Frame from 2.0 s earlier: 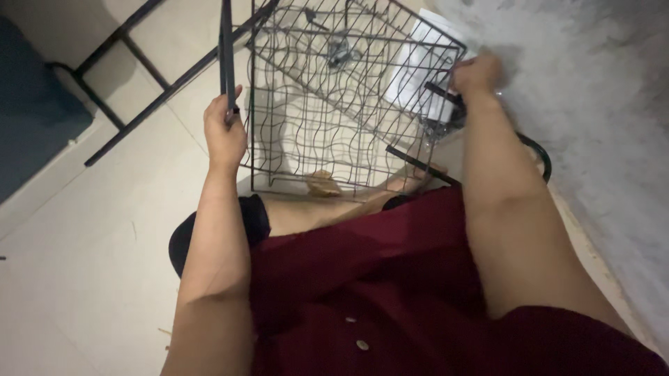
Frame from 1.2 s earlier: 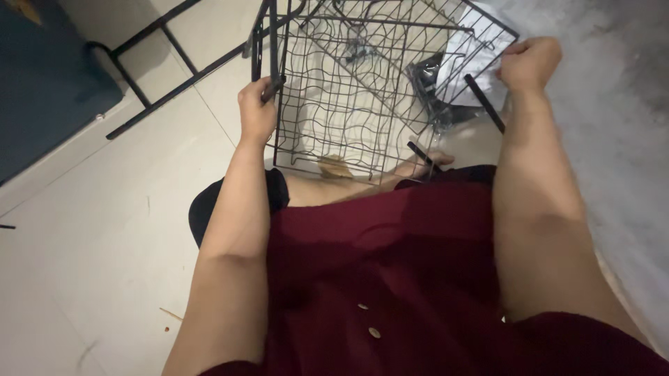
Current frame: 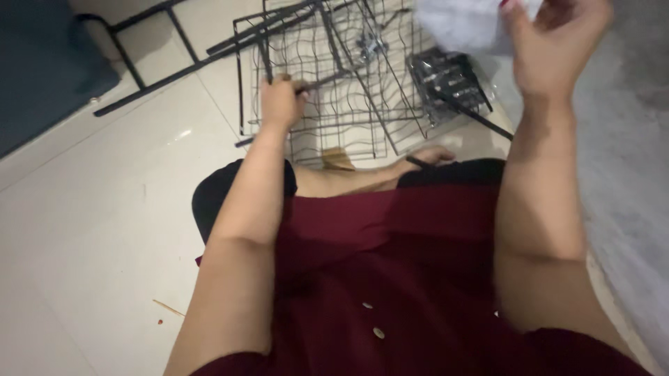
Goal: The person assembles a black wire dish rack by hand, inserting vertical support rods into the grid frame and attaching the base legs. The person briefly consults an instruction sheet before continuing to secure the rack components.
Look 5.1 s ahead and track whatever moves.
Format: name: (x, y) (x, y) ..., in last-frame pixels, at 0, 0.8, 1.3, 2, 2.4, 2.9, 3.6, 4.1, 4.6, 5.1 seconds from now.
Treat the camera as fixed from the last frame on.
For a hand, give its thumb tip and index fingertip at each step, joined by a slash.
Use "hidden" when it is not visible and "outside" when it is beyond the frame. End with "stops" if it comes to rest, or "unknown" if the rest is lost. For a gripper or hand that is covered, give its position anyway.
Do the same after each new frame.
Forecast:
white instruction sheet: (470, 21) (407, 57) (403, 51) (416, 71) (385, 48) (394, 59) (449, 76) (453, 89) (457, 91) (459, 95)
black H-shaped leg frame: (303, 57) (183, 52) stops
left hand: (304, 94)/(306, 85) (330, 63)/(351, 74) (326, 66)/(341, 92) (339, 73)/(322, 33) (372, 98)/(390, 76) (349, 92)/(382, 52) (372, 109)/(362, 111) (368, 126)/(357, 125) stops
right hand: (497, 9)/outside (445, 93)/(489, 20) (443, 105)/(493, 29) (468, 94)/(503, 19) (379, 139)/(369, 100) (369, 128)/(394, 56) (461, 95)/(485, 22) (459, 98)/(478, 30) (470, 96)/(488, 34) (467, 102)/(481, 46)

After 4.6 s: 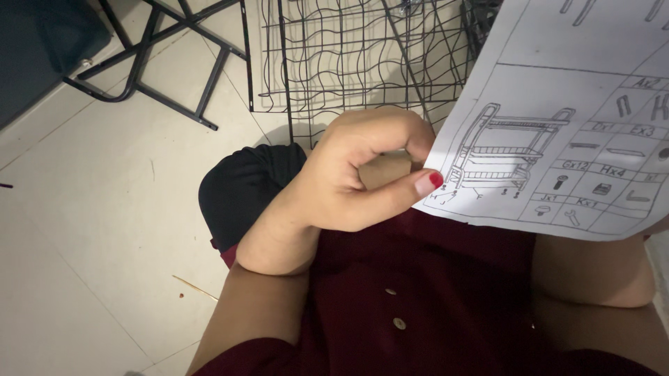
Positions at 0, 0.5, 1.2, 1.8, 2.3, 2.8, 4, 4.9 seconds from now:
white instruction sheet: hidden hidden hidden (564, 94) (569, 90) (526, 101) (339, 69) (339, 69)
black H-shaped leg frame: (175, 65) (175, 65) (175, 65) (175, 65) (175, 65) (175, 65) (196, 70) (185, 11)
black wavy wire basket: (355, 57) (355, 57) (355, 57) (355, 57) (355, 57) (355, 57) (383, 42) (386, 40)
left hand: (433, 178)/(417, 176) (431, 173)/(416, 172) (437, 177)/(428, 172) (437, 175)/(422, 170) (419, 153)/(408, 155) (411, 106)/(401, 108) (235, 79)/(228, 71) outside
right hand: (586, 124)/(626, 24) (580, 133)/(612, 43) (585, 133)/(604, 56) (601, 122)/(610, 57) (607, 124)/(607, 71) (578, 37)/(567, 1) (400, 52)/(408, 10) (391, 55)/(396, 25)

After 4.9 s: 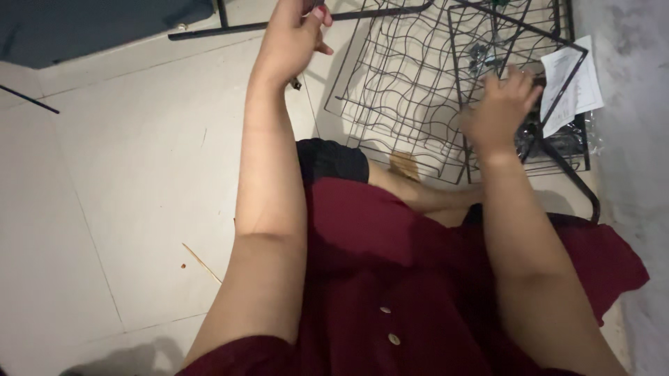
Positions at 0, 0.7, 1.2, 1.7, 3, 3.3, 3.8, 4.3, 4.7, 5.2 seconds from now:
black H-shaped leg frame: (308, 16) (317, 63) (432, 49) (441, 49) (416, 47) (416, 48) (395, 41) (299, 43) (284, 29) (241, 20)
black wavy wire basket: (481, 89) (468, 82) (468, 82) (468, 82) (468, 82) (468, 82) (468, 82) (473, 101) (484, 94) (491, 96)
right hand: (464, 104)/(478, 81) (384, 54)/(375, 25) (448, 37)/outside (449, 56)/outside (424, 50)/outside (411, 50)/outside (402, 44)/(405, 17) (406, 84)/(420, 57) (400, 73)/(427, 33) (438, 48)/(466, 51)

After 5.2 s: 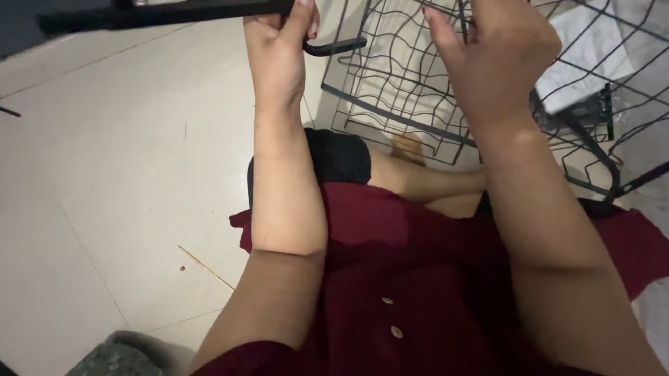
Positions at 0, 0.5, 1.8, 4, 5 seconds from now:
black H-shaped leg frame: (219, 13) (209, 27) (238, 40) outside outside
black wavy wire basket: (497, 78) (502, 83) hidden (497, 113) (485, 122)
left hand: outside/(308, 17) (306, 8)/outside (332, 4)/outside outside outside
right hand: (435, 24)/(466, 26) (440, 27)/(479, 52) unknown

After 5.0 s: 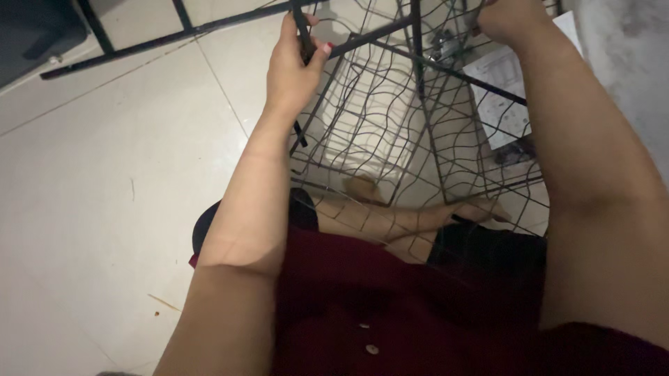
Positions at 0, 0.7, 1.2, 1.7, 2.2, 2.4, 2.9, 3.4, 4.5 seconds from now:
black H-shaped leg frame: (361, 40) (351, 36) (350, 44) (349, 48) (263, 41) (318, 52) (500, 86) (514, 88) (499, 73)
black wavy wire basket: (439, 151) (439, 151) (439, 151) (439, 151) (457, 137) (424, 127) (308, 89) stops
black U-shaped tube frame: (468, 219) (468, 219) (468, 219) (468, 219) (468, 219) (468, 219) (549, 164) (553, 146) (628, 154)
small clear bag of screws: (444, 44) (453, 30) (485, 27) (483, 60) (523, 54) stops
left hand: (326, 49)/(311, 23) (321, 51)/(296, 35) (321, 64)/(298, 52) (316, 62)/(297, 46) (284, 49)/(280, 38) (324, 63)/(319, 40) (466, 109)/(473, 83) (486, 123)/(486, 89) (483, 110)/(473, 75)
right hand: (475, 20)/(472, 15) (482, 14)/(484, 13) (526, 12)/(521, 13) (503, 15)/(501, 14) (414, 68)/(408, 44) (472, 47)/(472, 45) (524, 140)/(524, 118) (508, 138)/(525, 121) (603, 100)/(608, 87)

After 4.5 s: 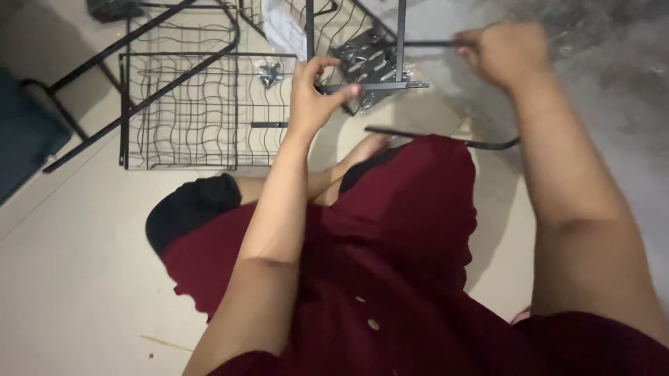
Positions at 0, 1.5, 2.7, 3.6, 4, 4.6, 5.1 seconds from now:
black H-shaped leg frame: (355, 57) (269, 113) (207, 105) (215, 126) (210, 127) (209, 128) (234, 119)
black U-shaped tube frame: (460, 92) (312, 150) (504, 105) (392, 124) (392, 121) (397, 125) (390, 124)
left hand: (357, 92)/(335, 65) (269, 106)/(207, 88) (317, 94)/(292, 92) (308, 104)/(287, 100) (309, 105)/(285, 103) (322, 109)/(296, 104) (307, 75)/(297, 71)
right hand: (461, 53)/(463, 40) (330, 60)/(336, 58) (341, 101)/(357, 85) (380, 95)/(385, 84) (384, 94)/(392, 83) (388, 100)/(393, 89) (375, 86)/(369, 76)

